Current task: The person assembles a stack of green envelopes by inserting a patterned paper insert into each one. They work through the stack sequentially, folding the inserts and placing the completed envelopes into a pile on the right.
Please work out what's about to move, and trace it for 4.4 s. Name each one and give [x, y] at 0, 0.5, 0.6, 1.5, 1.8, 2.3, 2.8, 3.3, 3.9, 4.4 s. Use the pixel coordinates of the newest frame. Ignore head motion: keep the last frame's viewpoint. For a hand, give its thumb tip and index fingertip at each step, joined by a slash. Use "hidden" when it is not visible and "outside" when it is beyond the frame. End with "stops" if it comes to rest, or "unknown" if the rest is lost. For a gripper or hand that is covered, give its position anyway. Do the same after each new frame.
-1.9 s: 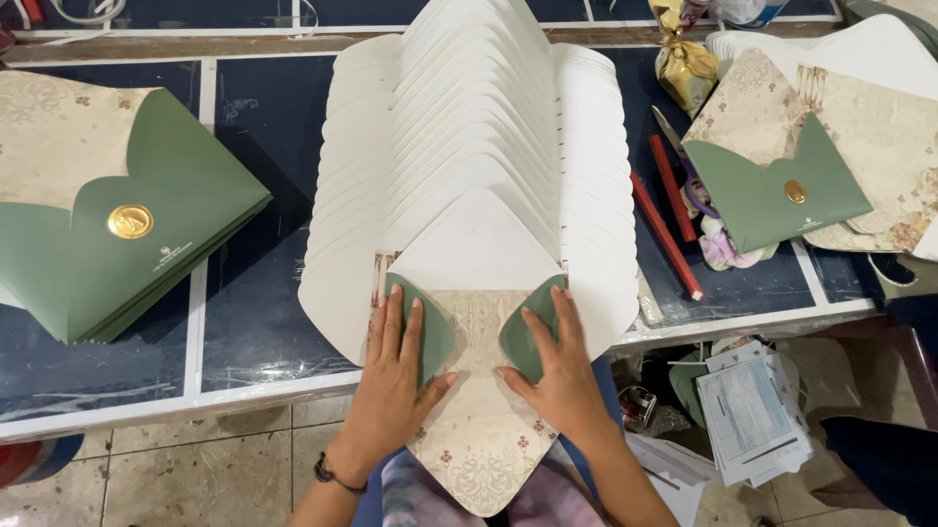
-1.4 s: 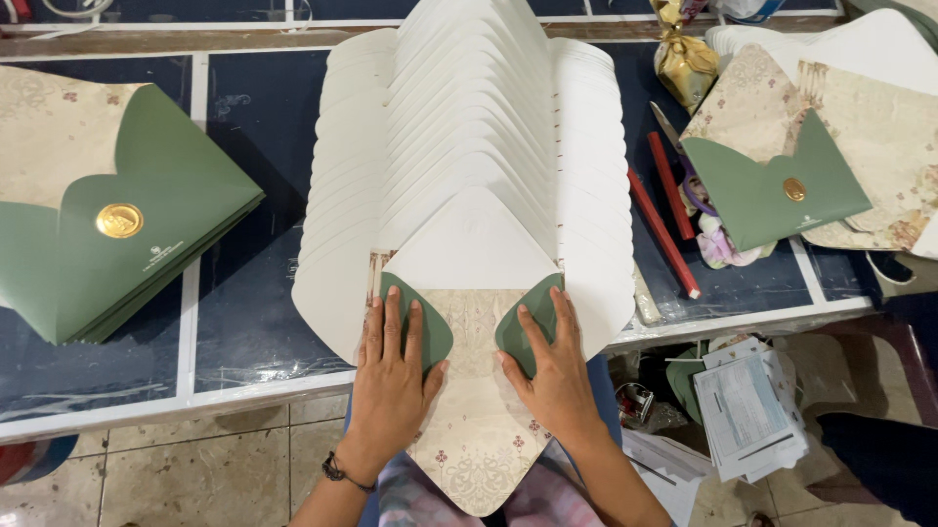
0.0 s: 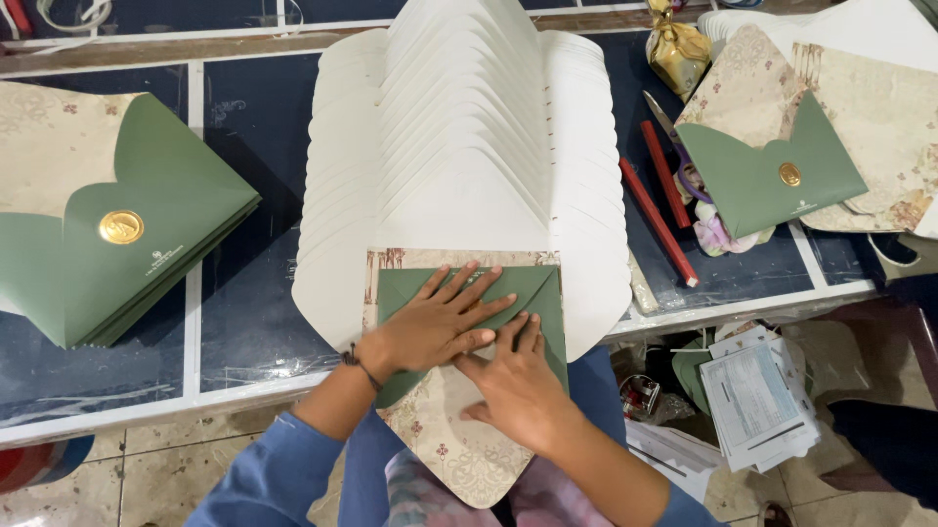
green envelope with floral lining: [472, 359] [469, 363] [471, 359] [823, 104] [782, 135] stops
green envelope with floral lining: [462, 258] [462, 258] [462, 258] [466, 308] [461, 344] [465, 347] [466, 348] [461, 372] stops
left hand: [496, 336]/[512, 302] [467, 329]/[453, 274] [441, 323]/[420, 268] [421, 429]/[452, 385] [422, 492]/[436, 439] [405, 300]/[378, 267] [392, 295]/[381, 281] [345, 335]/[338, 296] [438, 384]/[414, 326] [415, 378]/[413, 330]
right hand: [466, 414]/[464, 357] [463, 329]/[492, 268] [480, 328]/[510, 268] [803, 184]/[814, 201] [700, 225]/[707, 212] [549, 287]/[554, 270] [549, 289]/[552, 284] [601, 339]/[618, 307] [490, 374]/[507, 329] [493, 372]/[512, 324]

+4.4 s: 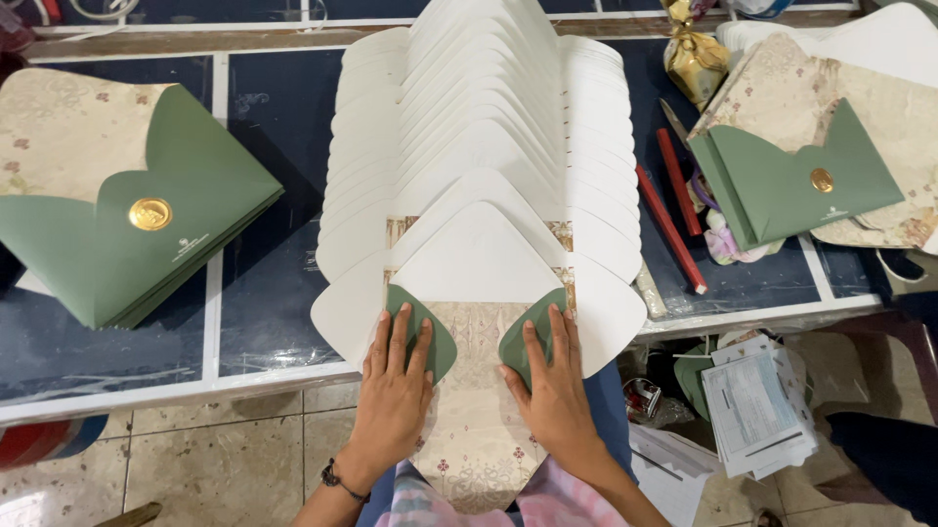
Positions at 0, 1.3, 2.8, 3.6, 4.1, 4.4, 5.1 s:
green envelope with floral lining: [478, 360] [476, 373] [809, 145] [818, 138] stops
green envelope with floral lining: [479, 186] [479, 186] [482, 326] stops
left hand: [427, 371]/[428, 323] [486, 352]/[510, 311] [415, 272]/[401, 229] [410, 279]/[390, 257] [399, 287]/[397, 266] [368, 321]/[339, 271] [459, 341]/[436, 288]
right hand: [503, 368]/[524, 322] [510, 353]/[515, 356] [823, 203]/[817, 225] [566, 272]/[569, 249] [567, 275]/[566, 261] [599, 300]/[649, 252] [508, 333]/[538, 281]

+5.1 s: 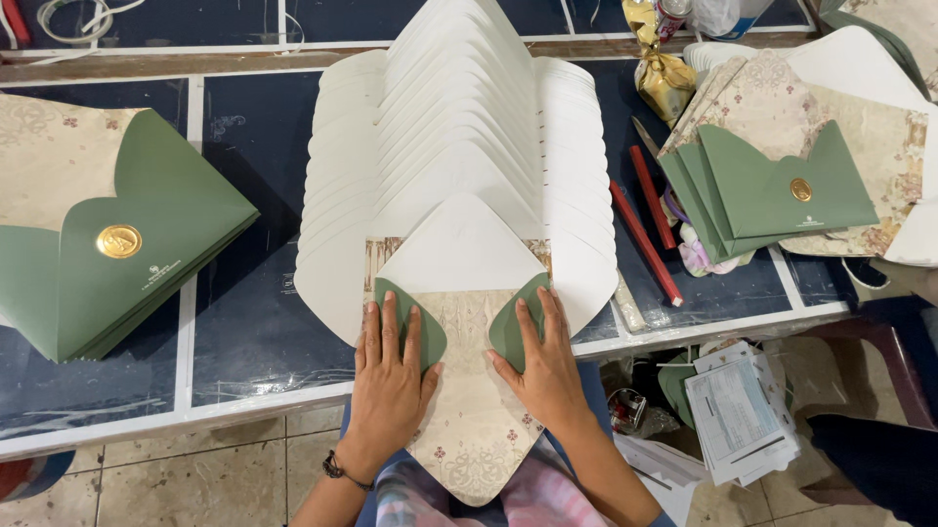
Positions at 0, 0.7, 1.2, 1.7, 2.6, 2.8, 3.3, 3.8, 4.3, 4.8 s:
green envelope with floral lining: [466, 351] [465, 350] [468, 351] [467, 360] [471, 363] [494, 345] [805, 140] stops
green envelope with floral lining: hidden hidden hidden [459, 250] [459, 250] [459, 250] [463, 298] [462, 330] stops
left hand: [441, 362]/[416, 309] [432, 358]/[415, 308] [423, 293]/[401, 237] [478, 347]/[499, 304] [431, 333]/[404, 279] [375, 333]/[373, 278] [430, 410]/[461, 367] [402, 284]/[381, 240] [397, 275]/[373, 255] [392, 283]/[373, 258]
right hand: [490, 352]/[518, 299] [500, 346]/[520, 302] [447, 395]/[438, 331] [467, 424]/[466, 360] [487, 328]/[500, 277] [542, 291]/[562, 287] [800, 195]/[811, 210] [553, 277]/[546, 256] [541, 280]/[547, 260] [542, 281]/[546, 266]

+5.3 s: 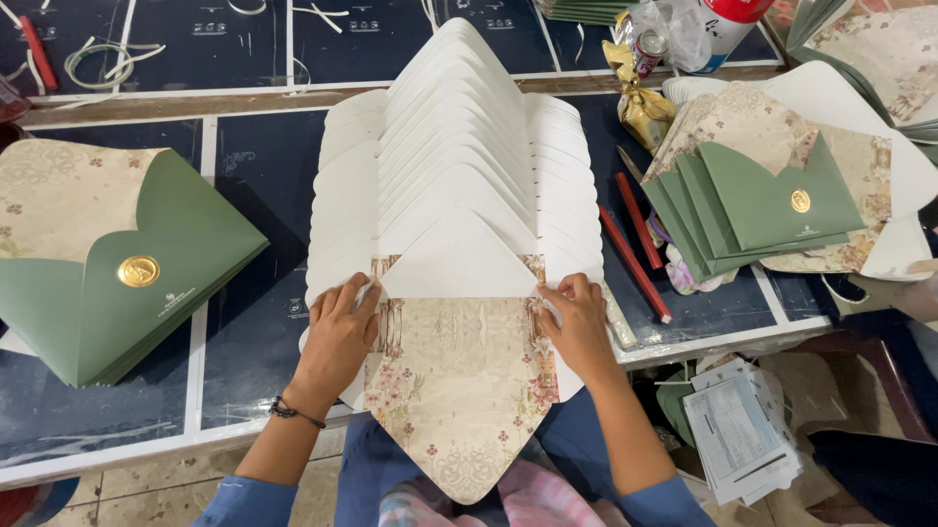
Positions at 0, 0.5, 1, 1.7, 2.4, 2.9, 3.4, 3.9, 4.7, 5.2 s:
green envelope with floral lining: [459, 353] [465, 364] [467, 363] [467, 365] [466, 375] [468, 377] [470, 381] [842, 120] [789, 161] [789, 161]
green envelope with floral lining: hidden hidden hidden hidden [458, 274] [458, 274] [458, 274] [460, 311] [466, 357] [465, 358]
left hand: [376, 316]/[377, 289] [361, 352]/[356, 316] [447, 380]/[417, 327] [432, 374]/[418, 325] [474, 362]/[493, 317] [460, 362]/[460, 307] [403, 348]/[390, 298] [442, 414]/[472, 387] [396, 307]/[374, 287] [395, 311]/[376, 295]
right hand: [544, 311]/[539, 296] [567, 343]/[572, 327] [496, 364]/[512, 324] [447, 409]/[443, 339] [461, 432]/[466, 365] [449, 354]/[472, 299] [502, 342]/[504, 299] [817, 204]/[840, 186] [543, 304]/[542, 281] [542, 305]/[540, 290]

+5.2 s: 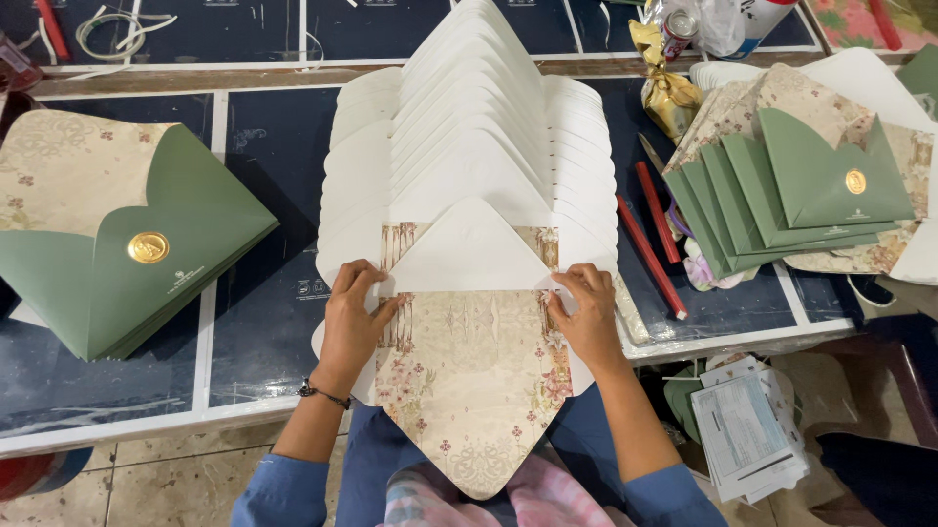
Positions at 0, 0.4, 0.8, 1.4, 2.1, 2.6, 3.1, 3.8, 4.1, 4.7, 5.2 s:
green envelope with floral lining: [473, 347] [473, 348] [476, 351] [475, 350] [477, 349] [476, 351] [473, 362] [479, 366] [582, 229] [823, 144] [823, 144]
green envelope with floral lining: hidden hidden hidden hidden hidden hidden [470, 262] [470, 262] [470, 262] [479, 325] [470, 334]
left hand: [404, 297]/[385, 280] [384, 324]/[379, 288] [402, 360]/[387, 301] [438, 356]/[427, 311] [436, 358]/[427, 315] [451, 261]/[432, 236] [485, 349]/[506, 309] [427, 336]/[412, 288] [400, 365]/[435, 312] [480, 480]/[475, 424] [405, 280]/[388, 259]
right hand: [554, 297]/[552, 281] [561, 311]/[565, 278] [554, 337]/[561, 306] [503, 352]/[525, 312] [502, 354]/[525, 313] [456, 391]/[451, 331] [509, 344]/[503, 333] [503, 342]/[508, 281] [663, 243]/[685, 228] [835, 189]/[821, 214] [546, 284]/[553, 263]

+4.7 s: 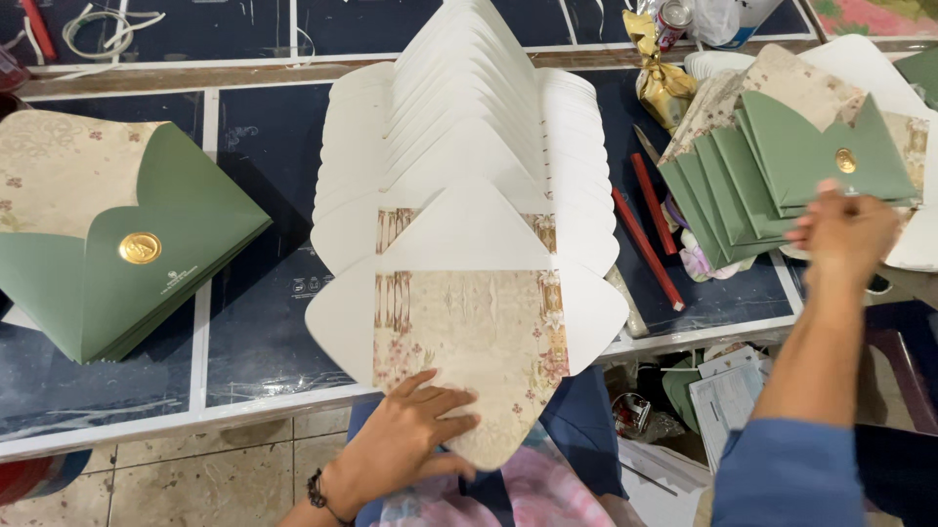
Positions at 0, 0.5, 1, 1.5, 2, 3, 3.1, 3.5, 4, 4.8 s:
left hand: [479, 478]/[474, 422] [401, 280]/[383, 258] [397, 285]/[380, 266] [380, 294]/[385, 272] [403, 346]/[385, 293] [436, 349]/[418, 302] [437, 350]/[419, 302] [432, 335]/[403, 284] [478, 356]/[504, 282] [439, 326]/[415, 275]
right hand: [829, 178]/[815, 203] [542, 280]/[549, 259] [543, 278]/[550, 263] [550, 289]/[550, 269] [542, 322]/[552, 299] [503, 334]/[522, 304] [505, 334]/[521, 304] [446, 395]/[441, 330] [446, 395]/[457, 336] [497, 310]/[518, 263]

